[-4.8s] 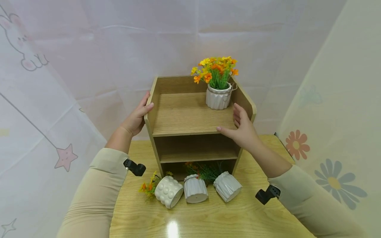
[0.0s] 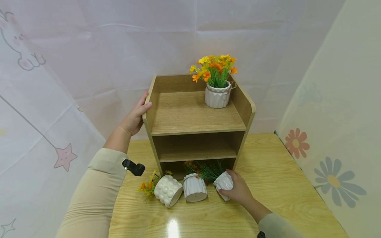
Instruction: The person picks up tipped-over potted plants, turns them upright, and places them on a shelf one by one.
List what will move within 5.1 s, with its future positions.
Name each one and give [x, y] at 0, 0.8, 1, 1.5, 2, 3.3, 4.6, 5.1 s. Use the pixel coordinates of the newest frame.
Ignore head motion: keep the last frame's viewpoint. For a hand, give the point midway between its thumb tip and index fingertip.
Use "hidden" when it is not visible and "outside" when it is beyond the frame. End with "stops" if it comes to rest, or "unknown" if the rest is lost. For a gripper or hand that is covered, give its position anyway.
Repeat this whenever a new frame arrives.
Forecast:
white ribbed pot with small red-orange flowers and long grass leaves: [224, 183] [232, 189] [234, 189] [238, 192] [242, 195] [241, 198] [241, 194] [242, 179]
right hand: [228, 181] [236, 186] [238, 187] [245, 190] [250, 193] [247, 199] [246, 192] [249, 178]

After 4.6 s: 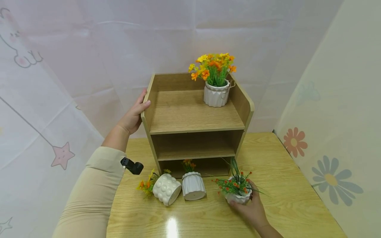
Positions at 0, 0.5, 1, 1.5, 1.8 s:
white ribbed pot with small red-orange flowers and long grass leaves: [239, 192] [241, 178] [238, 161] [229, 137] [223, 126]
right hand: [245, 191] [248, 177] [248, 159] [238, 134] [230, 122]

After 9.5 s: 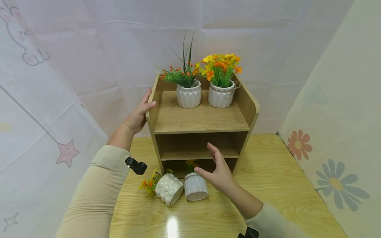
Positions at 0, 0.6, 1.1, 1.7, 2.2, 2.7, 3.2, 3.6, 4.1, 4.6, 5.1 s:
white ribbed pot with a small sprig of yellow and orange flowers: [196, 186] [196, 186] [196, 186] [195, 185] [197, 186] [198, 185] [200, 184] [202, 184] [205, 187] [207, 189] [210, 192]
right hand: [205, 157] [204, 170] [204, 177] [200, 182] [204, 182] [202, 183] [204, 182] [206, 183] [209, 187] [212, 189] [216, 192]

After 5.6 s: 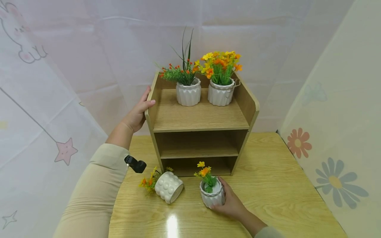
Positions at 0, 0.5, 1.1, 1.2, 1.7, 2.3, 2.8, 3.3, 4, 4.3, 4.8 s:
white ribbed pot with a small sprig of yellow and orange flowers: [212, 193] [213, 194] [214, 196] [215, 196] [215, 196] [215, 194] [214, 186] [216, 175] [219, 159] [222, 151] [228, 134]
right hand: [219, 193] [221, 195] [221, 198] [222, 199] [220, 198] [220, 195] [219, 187] [221, 173] [226, 157] [229, 149] [236, 130]

